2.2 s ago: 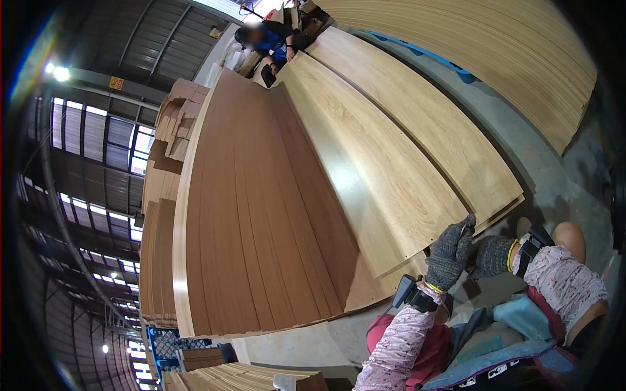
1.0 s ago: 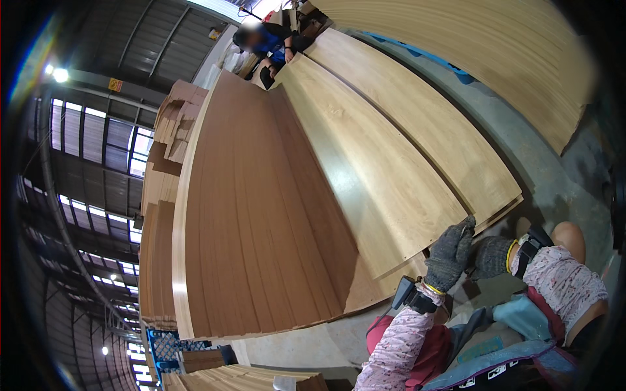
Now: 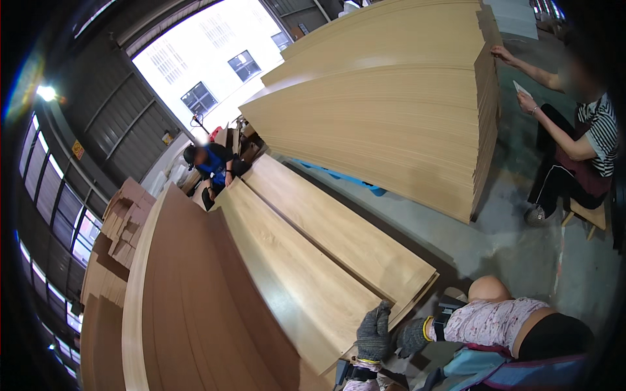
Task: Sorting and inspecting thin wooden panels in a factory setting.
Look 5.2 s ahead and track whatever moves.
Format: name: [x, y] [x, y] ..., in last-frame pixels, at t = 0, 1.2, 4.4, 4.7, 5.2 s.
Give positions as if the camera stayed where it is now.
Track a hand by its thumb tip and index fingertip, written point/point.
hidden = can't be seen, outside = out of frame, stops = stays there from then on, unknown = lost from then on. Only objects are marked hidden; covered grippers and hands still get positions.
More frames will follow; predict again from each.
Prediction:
left hand: [384, 314]/[385, 305] outside outside outside outside
right hand: [405, 357]/[399, 351] [382, 377]/[377, 368] unknown

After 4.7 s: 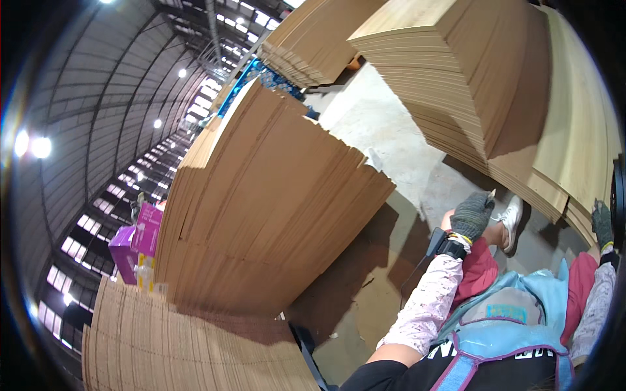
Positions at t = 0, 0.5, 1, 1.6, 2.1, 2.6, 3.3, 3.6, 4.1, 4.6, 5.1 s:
light oak wood panel: [572, 108] [572, 108] [572, 108] [572, 108] [580, 93] [592, 103] hidden hidden hidden hidden [610, 198]
small beige scraper: [492, 195] [508, 194] [571, 172] hidden hidden hidden hidden hidden hidden hidden [561, 232]
left hand: [488, 204]/[486, 200] [506, 205]/[505, 196] [569, 183]/[567, 177] [555, 165]/[552, 164] [525, 157]/[518, 158] [543, 139]/[537, 131] unknown
right hand: [594, 210]/[595, 202] [610, 241]/[609, 240] [612, 250]/[612, 245] [588, 221]/[588, 227] [585, 220]/[590, 217] [577, 215]/[583, 210] unknown

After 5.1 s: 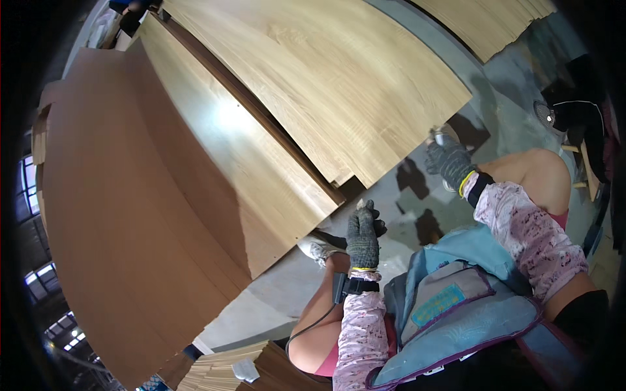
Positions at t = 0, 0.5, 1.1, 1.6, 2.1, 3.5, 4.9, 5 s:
small beige scraper: [360, 204] [367, 204] [379, 207] [379, 207] [389, 209] [374, 197] stops
small white touch-up stick: [437, 137] [391, 188] [388, 205] [388, 207] hidden hidden [401, 166] [402, 166]
left hand: [361, 207]/[369, 205] [367, 210]/[377, 209] [379, 219]/[376, 216] [380, 217]/[376, 215] [382, 215]/[384, 218] [373, 206]/[378, 208] [370, 200]/[374, 205] [370, 199]/[374, 204]
right hand: [436, 142]/[432, 138] [391, 196]/[390, 183] [391, 212]/[382, 198] [389, 214]/[380, 201] [392, 220]/[383, 208] unknown

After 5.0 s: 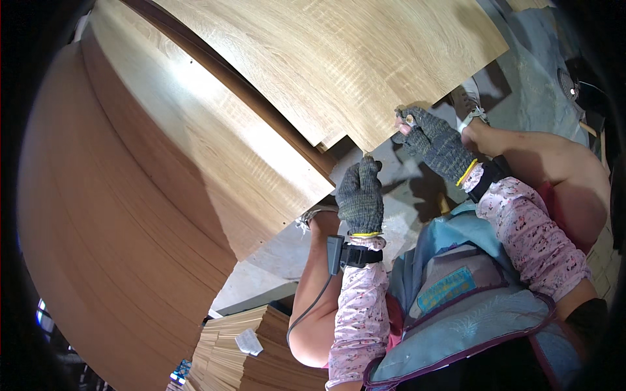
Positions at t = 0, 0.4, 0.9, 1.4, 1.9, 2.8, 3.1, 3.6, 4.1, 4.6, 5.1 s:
small beige scraper: [367, 154] [368, 153] [358, 165] [362, 155] [363, 156] [369, 154] [359, 162] [343, 175] [327, 187] hidden hidden
small white touch-up stick: [408, 119] [409, 119] [399, 121] [405, 119] [405, 120] [410, 117] [417, 115] hidden hidden hidden [380, 118]
left hand: [368, 160]/[372, 165] [366, 159]/[372, 166] [364, 170]/[374, 176] [362, 161]/[371, 167] [363, 161]/[369, 167] [365, 163]/[373, 173] [379, 167]/[379, 173] [376, 172]/[381, 184] [341, 188]/[339, 191] [237, 255]/[242, 248] [250, 256]/[250, 251]
right hand: [400, 125]/[398, 115] [399, 126]/[397, 115] [397, 126]/[395, 115] [399, 125]/[397, 115] [399, 125]/[395, 115] [400, 126]/[398, 114] [400, 125]/[398, 114] [392, 133]/[390, 119] [385, 140]/[381, 129] [344, 184]/[344, 169] [368, 121]/[366, 122]

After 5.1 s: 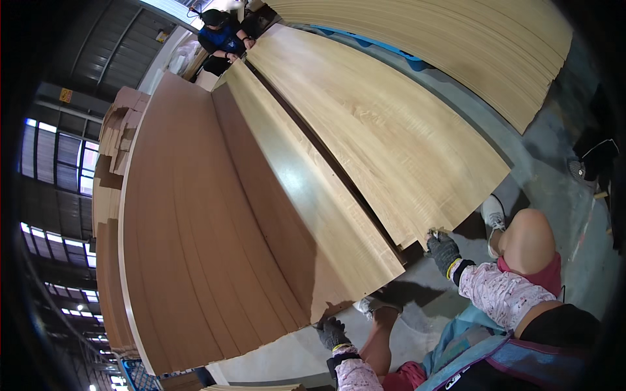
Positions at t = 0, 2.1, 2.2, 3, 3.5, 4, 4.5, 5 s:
light oak wood panel: [289, 186] [333, 195] [335, 199] [332, 196] [324, 187] [310, 164] [334, 156] [334, 150]
small white touch-up stick: [434, 235] [453, 209] [451, 213] [450, 209] [447, 216] [422, 239] [452, 203] [449, 202]
left hand: [324, 318]/[325, 315] [358, 297]/[351, 301] [349, 307]/[343, 310] [349, 306]/[352, 306] [332, 308]/[335, 307] [315, 295]/[315, 295] [345, 279]/[343, 276] [331, 274]/[334, 272]
right hand: [427, 236]/[426, 237] [448, 214]/[449, 210] [439, 219]/[441, 214] [441, 211]/[444, 209] [437, 222]/[438, 217] [420, 246]/[419, 230] [446, 212]/[450, 196] [447, 210]/[450, 195]

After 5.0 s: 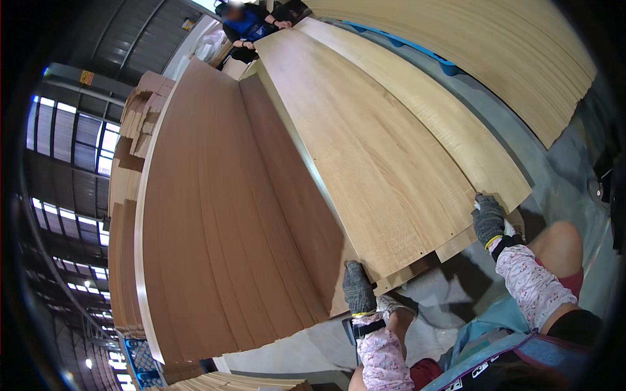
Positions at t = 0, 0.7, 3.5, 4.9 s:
light oak wood panel: [367, 147] [399, 87] [406, 121] [428, 141]
small white touch-up stick: [477, 204] [506, 193] [499, 198] [448, 247]
left hand: [360, 265]/[363, 265] [478, 169]/[461, 152] [372, 275]/[374, 264] [344, 302]/[339, 298]
right hand: [475, 212]/[478, 198] [498, 196]/[491, 188] [481, 207]/[484, 202] [444, 255]/[446, 254]

